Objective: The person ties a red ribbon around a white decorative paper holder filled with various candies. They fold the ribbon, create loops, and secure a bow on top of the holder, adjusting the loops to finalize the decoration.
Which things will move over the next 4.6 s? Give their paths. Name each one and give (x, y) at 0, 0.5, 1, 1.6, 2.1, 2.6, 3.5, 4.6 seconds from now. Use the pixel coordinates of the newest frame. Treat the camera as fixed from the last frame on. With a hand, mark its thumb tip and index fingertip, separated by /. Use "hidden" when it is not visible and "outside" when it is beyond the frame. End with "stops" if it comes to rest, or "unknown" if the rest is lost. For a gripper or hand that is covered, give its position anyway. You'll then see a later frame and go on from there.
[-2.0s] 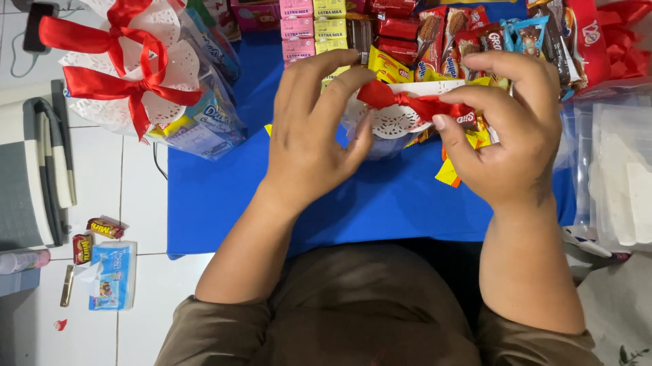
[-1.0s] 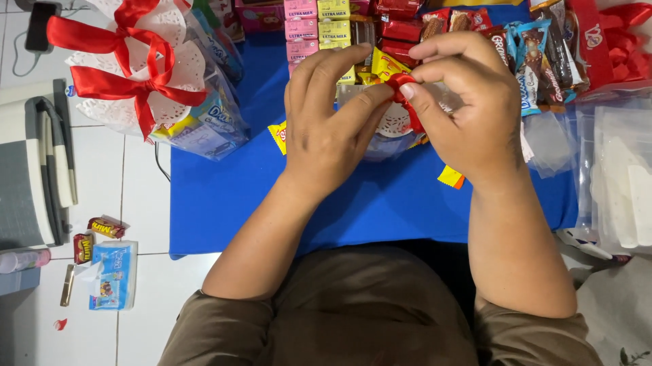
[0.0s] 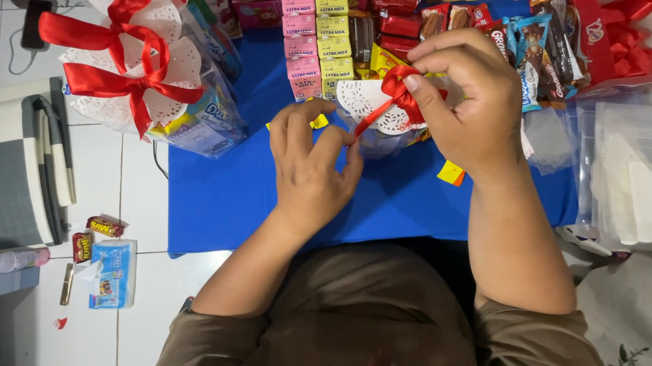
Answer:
red satin ribbon: (400, 89) (404, 99) (409, 96) (407, 98) (411, 94) (408, 99) (408, 96) (414, 79)
clear candy bag with white doily top: (387, 119) (400, 119) (403, 122) (403, 122) (405, 122) (400, 123) (402, 123) (404, 119)
left hand: (351, 135)/(344, 142) (368, 111)/(357, 85) (390, 93)/(388, 85) (375, 97)/(368, 92) (376, 96)/(372, 92) (378, 101)/(373, 91) (371, 98)/(369, 94) (405, 66)/(443, 50)
right hand: (412, 70)/(415, 67) (484, 91)/(482, 92) (443, 85)/(437, 82) (453, 90)/(458, 78) (456, 95)/(461, 71) (433, 113)/(447, 92) (448, 93)/(479, 77) (444, 59)/(459, 47)

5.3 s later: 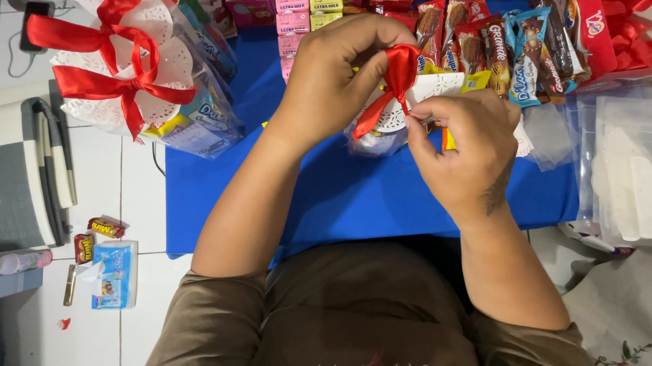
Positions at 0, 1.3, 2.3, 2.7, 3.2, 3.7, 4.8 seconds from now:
red satin ribbon: (398, 79) (400, 92) (397, 88) (401, 98) stops
left hand: (379, 59)/(409, 48) (386, 83)/(411, 37) (385, 86)/(369, 55) (356, 84)/(372, 67) (375, 87)/(381, 75) (364, 85)/(372, 79) (368, 91)/(369, 80)
right hand: (415, 111)/(419, 113) (408, 119)/(406, 118) (408, 92)/(431, 54) (471, 87)/(457, 59) (442, 79)/(428, 67) (435, 70)/(433, 68) (433, 101)/(445, 86)

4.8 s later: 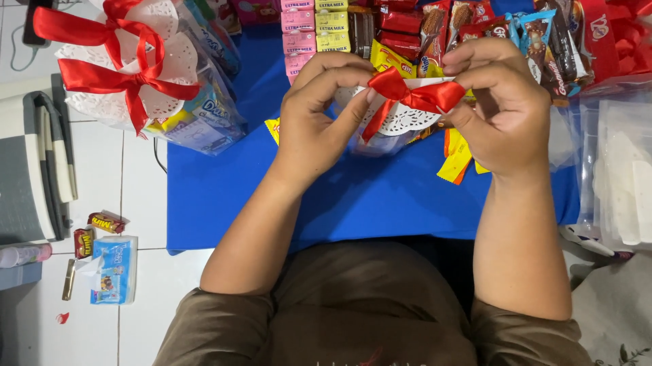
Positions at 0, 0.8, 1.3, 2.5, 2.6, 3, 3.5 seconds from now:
red satin ribbon: (406, 97) (407, 94) (402, 95) (403, 93) (403, 93) (379, 68) (372, 67)
clear candy bag with white doily top: (397, 119) (397, 119) (398, 119) (388, 117) (388, 117) (372, 114) (366, 114)
left hand: (373, 91)/(374, 80) (365, 89)/(366, 89) (384, 87)/(384, 83) (383, 159)/(354, 118) (383, 154)/(355, 120) (378, 142)/(359, 117) (375, 156)/(347, 123)
right hand: (438, 102)/(450, 87) (452, 90)/(462, 85) (439, 78)/(448, 74) (395, 143)/(405, 124) (389, 148)/(399, 130) (375, 157)/(392, 147) (380, 157)/(383, 132)

